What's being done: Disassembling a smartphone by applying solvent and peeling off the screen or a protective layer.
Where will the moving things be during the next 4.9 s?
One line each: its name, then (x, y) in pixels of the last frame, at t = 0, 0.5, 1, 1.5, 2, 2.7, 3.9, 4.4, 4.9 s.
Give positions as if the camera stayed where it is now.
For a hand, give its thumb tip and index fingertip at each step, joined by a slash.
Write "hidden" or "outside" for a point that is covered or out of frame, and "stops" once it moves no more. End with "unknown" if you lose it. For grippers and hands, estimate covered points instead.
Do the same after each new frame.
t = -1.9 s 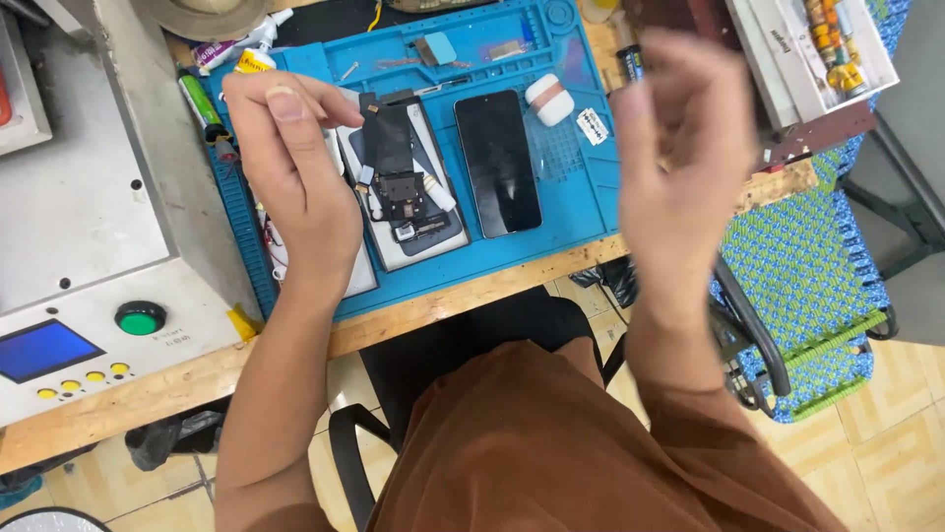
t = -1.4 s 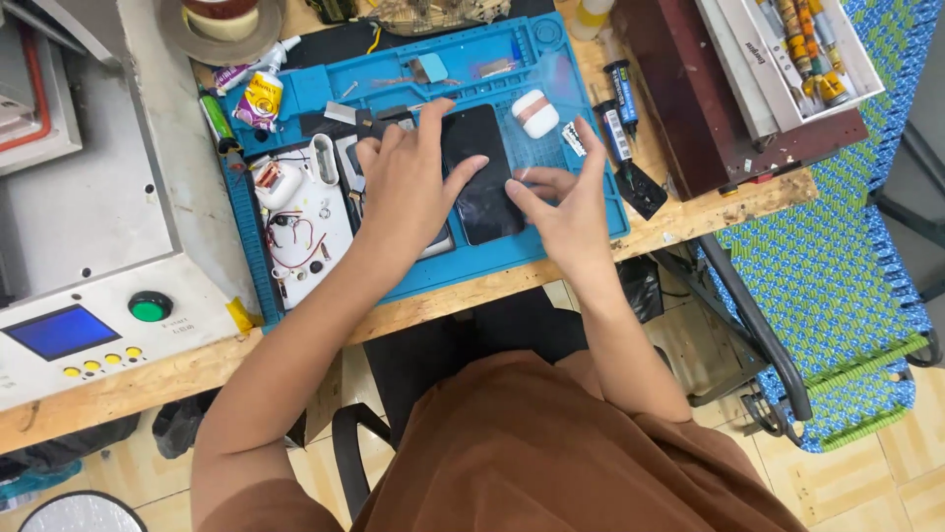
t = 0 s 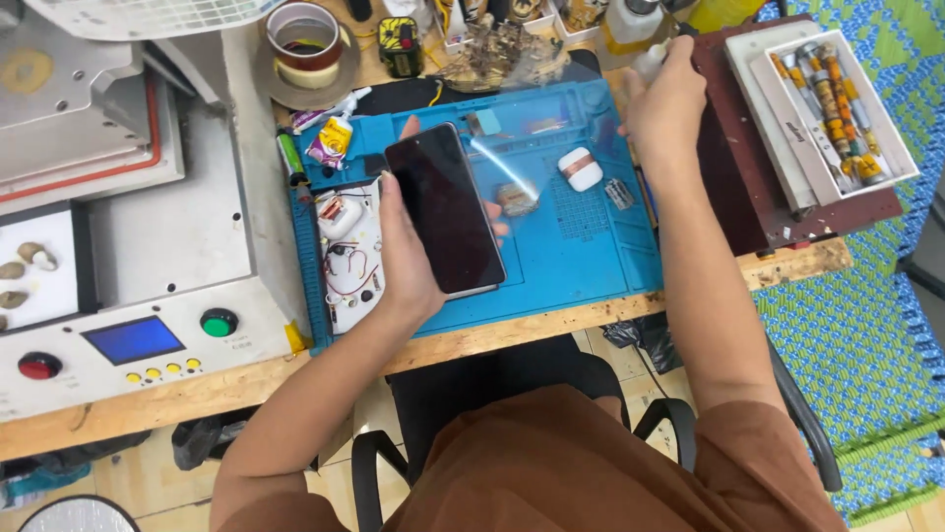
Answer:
black smartphone: (444, 210) (439, 200) (449, 217) (450, 222) (476, 289) (484, 313) (488, 319) stops
small solvent squeeze bottle: (647, 68) (588, 236) (544, 235) (574, 228) (639, 218) (607, 216) stops
thin clear plastic sheet: (534, 143) (499, 130) (507, 150) (510, 160) (547, 242) (555, 244) (550, 235) (550, 226) (542, 243)
left hand: (388, 174)/(410, 124) (380, 177)/(446, 147) (383, 182)/(448, 160) (388, 181)/(452, 168) (421, 251)/(475, 221) (432, 280)/(465, 247) (428, 284)/(466, 257) (441, 295)/(475, 261) (423, 293)/(458, 259)
right hand: (631, 68)/(658, 63) (578, 227)/(592, 202) (518, 234)/(529, 210) (560, 222)/(577, 191) (631, 221)/(655, 197) (543, 301)/(537, 280) (516, 279)/(521, 285) (515, 274)/(519, 282) (504, 280)/(511, 283)

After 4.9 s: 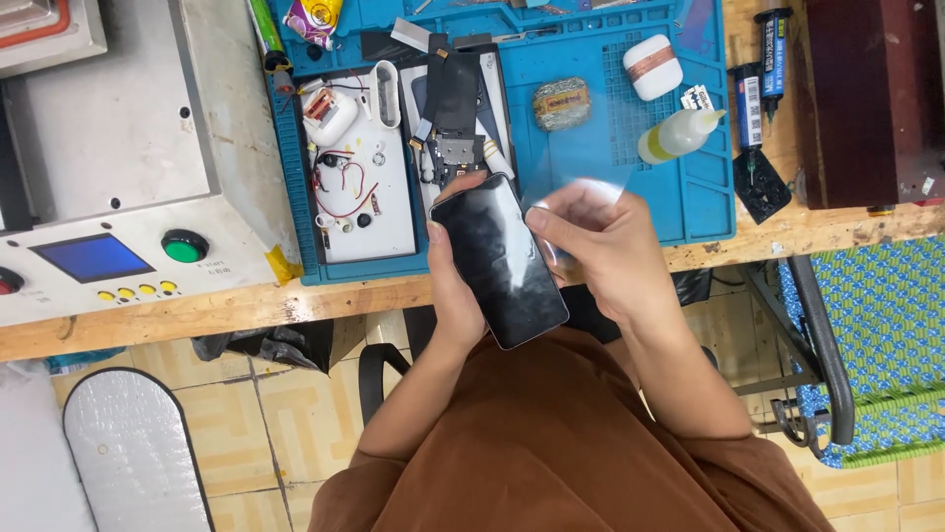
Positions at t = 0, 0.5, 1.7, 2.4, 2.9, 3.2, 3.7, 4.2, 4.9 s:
thin clear plastic sheet: (585, 170) (592, 164) (597, 151) (613, 164) (607, 180) (606, 185) (609, 183) (589, 201) (580, 215)
left hand: (427, 224)/(474, 181) (442, 223)/(489, 181) (441, 220)/(489, 181) (485, 225)/(485, 179) (494, 225)/(490, 182) (495, 232)/(489, 189) (487, 226)/(483, 184) (484, 225)/(485, 186) (479, 229)/(482, 188)
right hand: (530, 215)/(538, 218) (536, 201)/(544, 212) (537, 188)/(543, 200) (542, 231)/(550, 239) (544, 246)/(555, 253) (545, 250)/(556, 257) (542, 253)/(555, 259) (596, 253)/(583, 235) (651, 259)/(636, 261)

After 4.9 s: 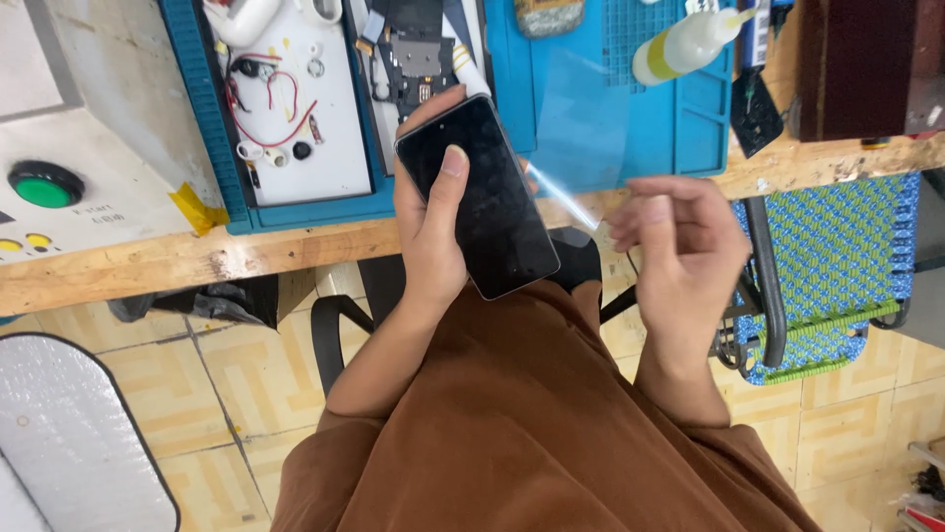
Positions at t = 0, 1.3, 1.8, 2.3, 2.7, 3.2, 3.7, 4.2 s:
black smartphone: (478, 197) (455, 204) (459, 204) (458, 209) (460, 211) (553, 221) (561, 223) (577, 228)
small solvent squeeze bottle: (684, 47) (598, 253) (711, 180) hidden hidden hidden hidden hidden
thin clear plastic sheet: (582, 136) (553, 128) (572, 141) (569, 151) (569, 154) (666, 165) (687, 146) (690, 137)
left hand: (458, 152)/(460, 100) (372, 153)/(430, 79) (374, 155)/(429, 76) (363, 155)/(430, 85) (356, 153)/(468, 121) (475, 159)/(554, 107) (485, 163)/(569, 115) (508, 165)/(603, 135)
right hand: (654, 191)/(636, 194) (558, 269)/(597, 222) (686, 192)/(748, 147) unknown

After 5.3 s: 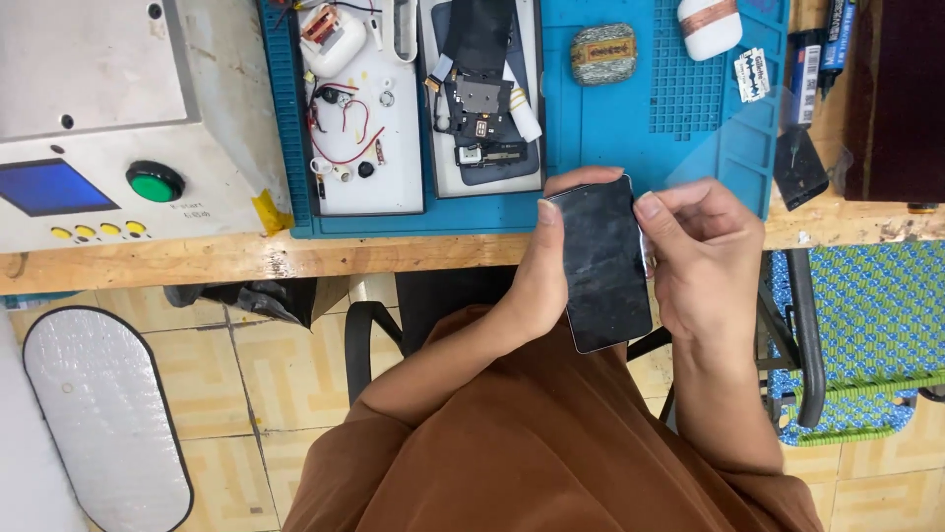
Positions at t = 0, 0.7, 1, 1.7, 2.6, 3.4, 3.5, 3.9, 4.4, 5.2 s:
black smartphone: (598, 265) (593, 262) (597, 266) (598, 263) (599, 263) (586, 269) (580, 269) (575, 270) (583, 264) (581, 264)
small solvent squeeze bottle: hidden hidden hidden hidden hidden outside outside (786, 111) (686, 293) (676, 289)
thin clear plastic sheet: (709, 166) (701, 166) (732, 170) (707, 162) (705, 159) (689, 151) (685, 151) (674, 166) (660, 174) (656, 169)
left hand: (535, 203)/(610, 180) (543, 200)/(600, 173) (549, 207)/(606, 174) (598, 213)/(615, 175) (601, 214)/(617, 177) (530, 201)/(589, 163) (518, 209)/(589, 169) (494, 208)/(586, 166) (503, 214)/(582, 168) (502, 206)/(575, 169)
right hand: (647, 191)/(653, 198) (634, 187)/(642, 195) (636, 208)/(644, 209) (643, 184)/(647, 196) (640, 172)/(642, 185) (873, 84)/(861, 58) outside outside (667, 302)/(682, 252) (647, 298)/(661, 245)

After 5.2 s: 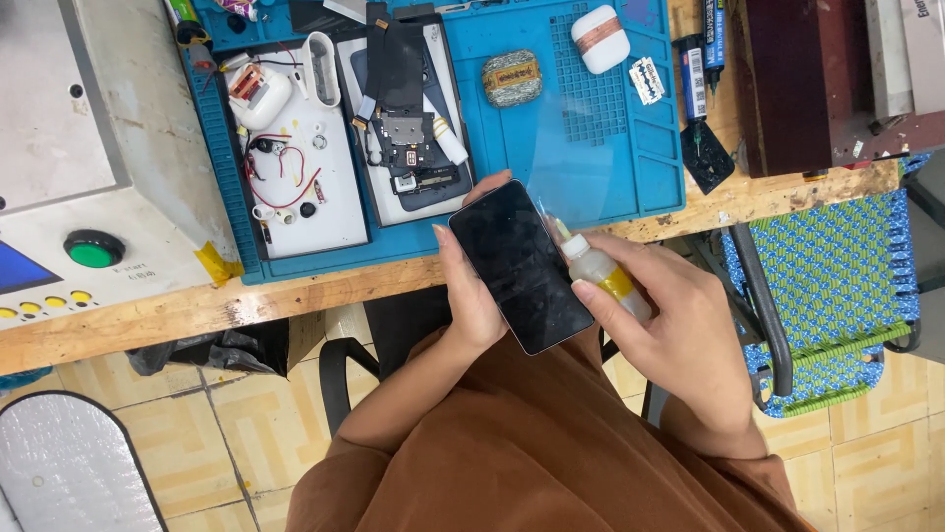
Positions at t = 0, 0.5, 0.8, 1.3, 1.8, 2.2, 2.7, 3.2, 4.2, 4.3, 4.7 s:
black smartphone: (521, 267) (520, 266) (523, 272) (519, 263) (524, 281) (523, 287) (521, 283) (515, 281) (518, 284) (519, 284) (511, 283)
small solvent squeeze bottle: (604, 276) (632, 239) outside hidden hidden hidden hidden hidden hidden hidden hidden
thin clear plastic sheet: (571, 171) (576, 164) (589, 165) (582, 162) (597, 196) (610, 185) (606, 187) (602, 182) (600, 193) (599, 194) (595, 206)
left hand: (439, 224)/(502, 181) (452, 220)/(510, 171) (459, 219)/(501, 165) (444, 217)/(506, 170) (455, 216)/(523, 193) (473, 219)/(522, 205) (457, 211)/(542, 219) (458, 215)/(524, 202) (458, 229)/(524, 208) (462, 230)/(524, 208) (449, 228)/(516, 204)
right hand: (583, 289)/(587, 239) (618, 255)/(632, 209) outside (732, 37)/(724, 85) (565, 219)/(565, 228) (554, 232)/(561, 240) (549, 222)/(550, 237) (546, 224)/(551, 238) (554, 211)/(551, 235) (558, 207)/(554, 236) (549, 218)/(550, 220)

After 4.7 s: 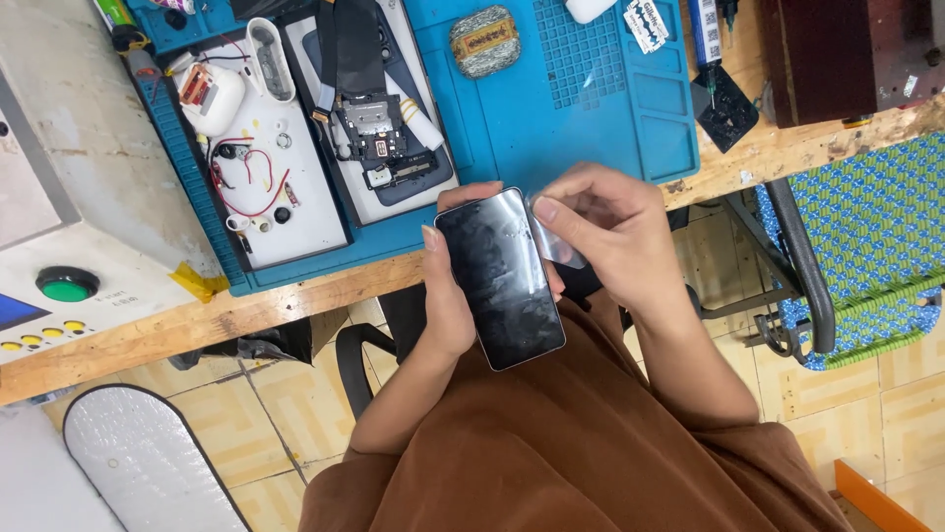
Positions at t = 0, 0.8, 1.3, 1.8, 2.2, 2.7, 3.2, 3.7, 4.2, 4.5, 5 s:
black smartphone: (499, 278) (503, 282) (510, 281) (502, 289) (505, 300) (514, 301) (512, 292) stops
thin clear plastic sheet: (588, 185) (588, 168) (627, 149) (607, 145) (597, 221) (612, 274) (588, 269) (589, 261) (602, 269) (594, 271) (589, 259)
left hand: (424, 225)/(501, 189) (427, 243)/(489, 203) (444, 247)/(482, 209) (448, 249)/(495, 213) (476, 249)/(526, 217) (467, 241)/(542, 217) (456, 227)/(548, 210) (458, 228)/(544, 209) (471, 226)/(557, 215) (471, 232)/(548, 216) (456, 229)/(535, 211)
right hand: (537, 202)/(539, 205) (527, 194)/(542, 223) (534, 214)/(541, 227) (623, 177)/(707, 95) (821, 130)/(810, 166) (566, 249)/(604, 262) (558, 230)/(558, 245) (563, 218)/(563, 238) (568, 229)/(580, 254) (558, 233)/(564, 249) (553, 227)/(551, 239)

